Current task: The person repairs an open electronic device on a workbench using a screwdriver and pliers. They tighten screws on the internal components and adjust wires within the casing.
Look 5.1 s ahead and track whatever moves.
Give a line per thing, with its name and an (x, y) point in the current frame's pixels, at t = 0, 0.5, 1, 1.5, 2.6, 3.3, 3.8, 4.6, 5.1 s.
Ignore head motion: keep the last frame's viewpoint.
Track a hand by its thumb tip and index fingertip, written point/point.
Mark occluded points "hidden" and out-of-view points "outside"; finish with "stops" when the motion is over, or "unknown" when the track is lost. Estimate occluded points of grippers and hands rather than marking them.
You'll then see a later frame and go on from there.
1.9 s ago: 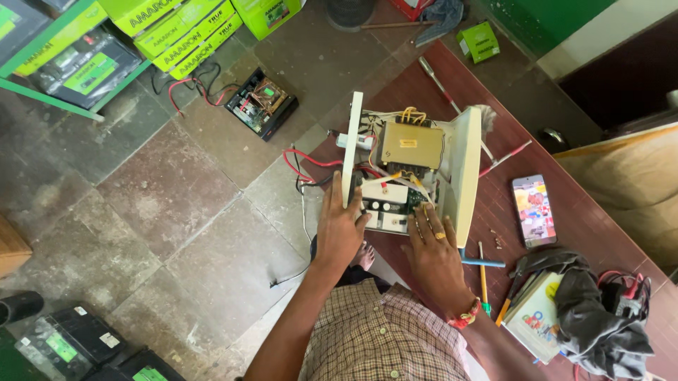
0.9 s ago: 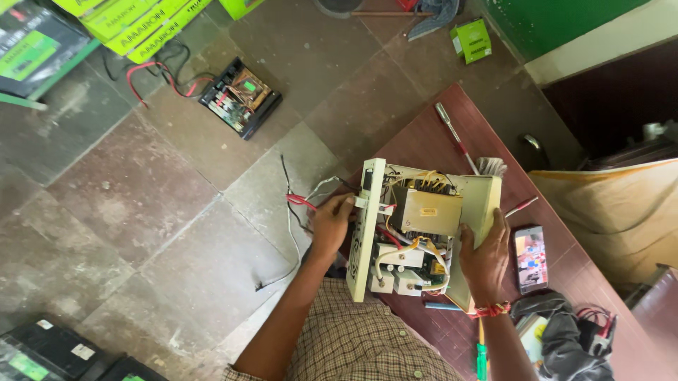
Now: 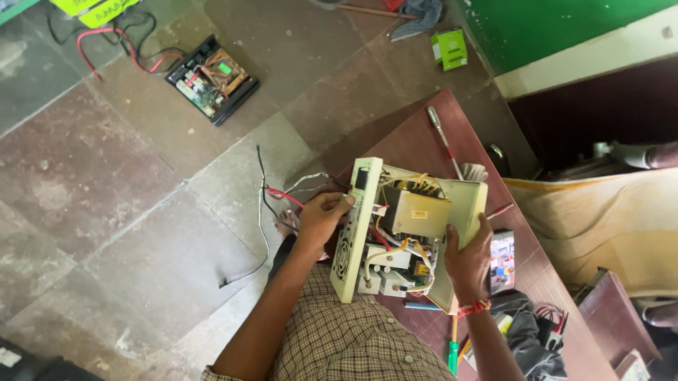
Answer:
open cream inverter casing with transformer: (411, 235) (420, 237) stops
left hand: (350, 200)/(348, 200) (356, 199)/(349, 200) (362, 198)/(356, 197) (357, 200)/(352, 200) (359, 199)/(351, 197) (359, 199)/(352, 197) (360, 197)/(350, 197) (364, 196)/(358, 196) (358, 193)/(353, 195)
right hand: (451, 228)/(482, 214) (458, 230)/(492, 214) (461, 229)/(493, 211) (463, 227)/(496, 209) (467, 226)/(501, 207) (465, 227)/(500, 208) (466, 227)/(500, 207) (466, 226)/(500, 209) (491, 216)/(493, 223)

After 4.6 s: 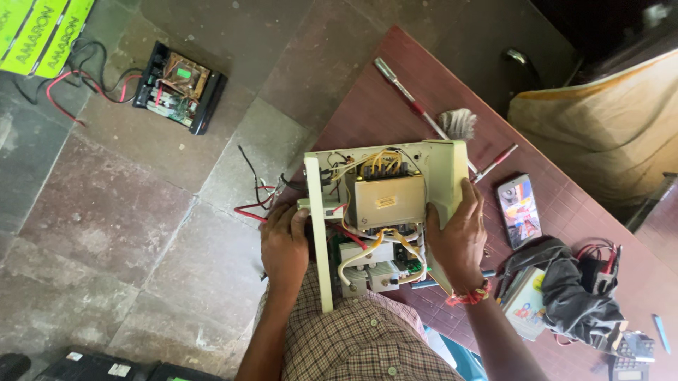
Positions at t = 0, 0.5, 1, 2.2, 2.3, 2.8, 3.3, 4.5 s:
steel T-handle socket wrench with red bands: (427, 119) (427, 119) (437, 112) (435, 187) (430, 188) (401, 177) (393, 175) (331, 239)
left hand: (300, 211)/(300, 207) (298, 205)/(299, 204) (302, 204)/(304, 202) (353, 158)/(355, 152) (352, 158)/(355, 151) (356, 152)/(358, 144) (358, 151)/(361, 144) (360, 235)/(364, 176)
right hand: (432, 207)/(466, 182) (479, 168)/(483, 176) (504, 166)/(503, 160) (532, 216)/(495, 225) (506, 214)/(475, 231) (439, 203)/(403, 212) (412, 208)/(393, 211) (380, 212)/(361, 203)

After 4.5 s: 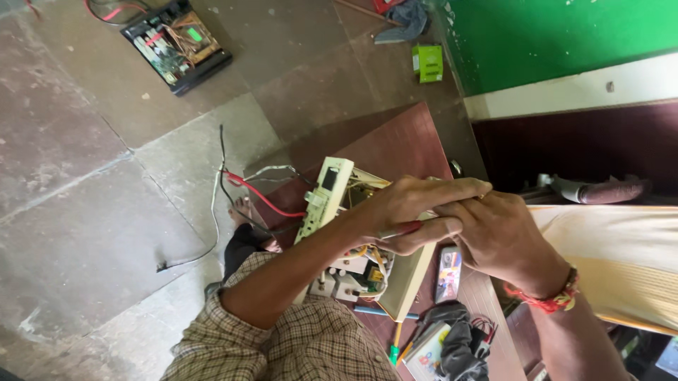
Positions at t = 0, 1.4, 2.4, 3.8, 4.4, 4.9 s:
steel T-handle socket wrench with red bands: (415, 222) (404, 220) (555, 255) (521, 214) (507, 230) (531, 231)
left hand: (455, 223)/(477, 181) (460, 208)/(489, 205) (580, 293)/(587, 239) (541, 229)/(525, 227) (542, 234)/(531, 205) (566, 214)/(575, 224)
right hand: (450, 218)/(446, 204) (464, 212)/(477, 214) (579, 263)/(595, 253) (535, 244)/(539, 228) (511, 243)/(513, 224) (520, 246)/(527, 253)

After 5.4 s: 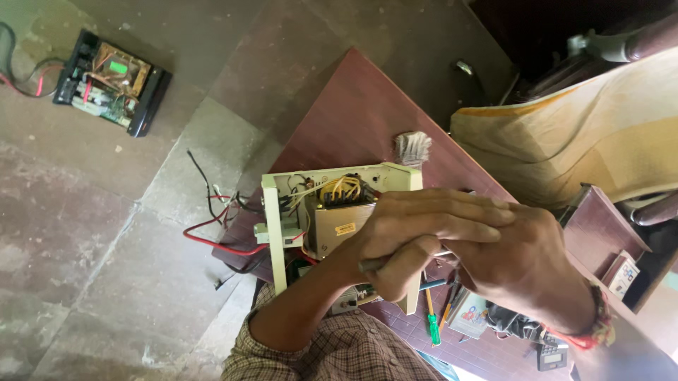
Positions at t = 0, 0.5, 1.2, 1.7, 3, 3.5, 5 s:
steel T-handle socket wrench with red bands: (429, 243) (440, 251) (491, 326) outside (422, 355) (415, 335) (394, 313)
left hand: (437, 243)/(488, 230) (419, 247)/(483, 226) outside/(530, 325) outside/(473, 372) (387, 334)/(429, 326) (381, 327)/(408, 312) (303, 275)/(295, 253)
right hand: (463, 234)/(454, 242) (460, 243)/(465, 248) (539, 331)/(547, 331) outside (431, 363)/(444, 361) (426, 337)/(436, 337) (419, 338)/(440, 338)

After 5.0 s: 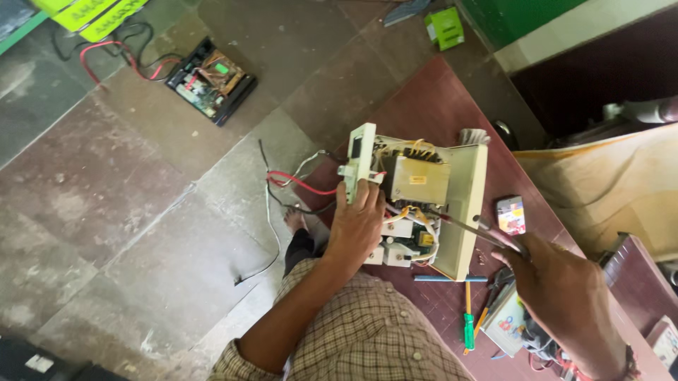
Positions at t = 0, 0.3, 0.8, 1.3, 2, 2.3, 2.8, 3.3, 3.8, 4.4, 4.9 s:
steel T-handle socket wrench with red bands: (475, 231) (489, 233) (501, 235) (519, 254) (571, 214) (519, 213) (487, 206) (474, 212) (477, 199) (490, 199) (577, 187)
left hand: (378, 214)/(374, 194) (371, 216)/(371, 198) (368, 213)/(368, 203) (369, 212)/(371, 202) (362, 215)/(370, 203) (362, 216)/(370, 204) (361, 217)/(369, 206) (371, 218)/(380, 207) (450, 276)/(451, 258) (450, 269)/(446, 250) (465, 286)/(468, 269)
right hand: (501, 251)/(521, 256) (517, 256)/(524, 249) (535, 270)/(545, 257) (573, 293)/(585, 278) (607, 275)/(608, 263) (551, 266)/(545, 257) (509, 256)/(505, 252) (487, 253)/(481, 249) (501, 255)/(493, 254) (522, 257)/(511, 258) (602, 265)/(609, 265)

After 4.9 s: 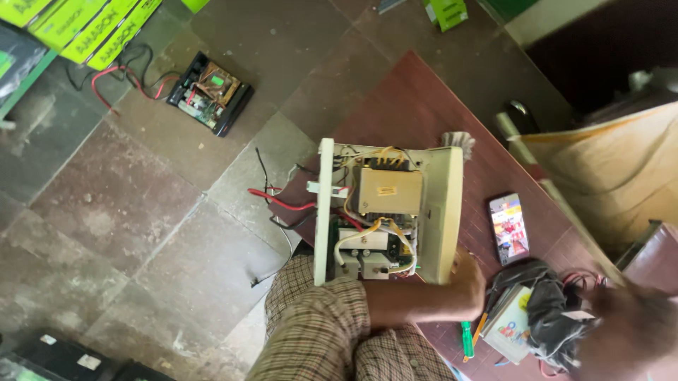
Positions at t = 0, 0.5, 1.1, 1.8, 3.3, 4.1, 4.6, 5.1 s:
steel T-handle socket wrench with red bands: (556, 196) (432, 259) (371, 257) (340, 253) (337, 214) (347, 224) (343, 221) (351, 243)
left hand: (451, 294)/(455, 275) (340, 288)/(339, 284) (296, 269)/(295, 265) (307, 267)/(300, 246) (322, 282)/(356, 243) (336, 284)/(369, 267) (342, 269)/(372, 250) (346, 267)/(323, 199)
right hand: (581, 285)/(588, 286) (536, 307)/(523, 297) (424, 298)/(399, 284) (385, 286)/(345, 245) (336, 315)/(310, 316) (350, 325)/(329, 329) (349, 322)/(342, 329) (353, 324)/(354, 311)

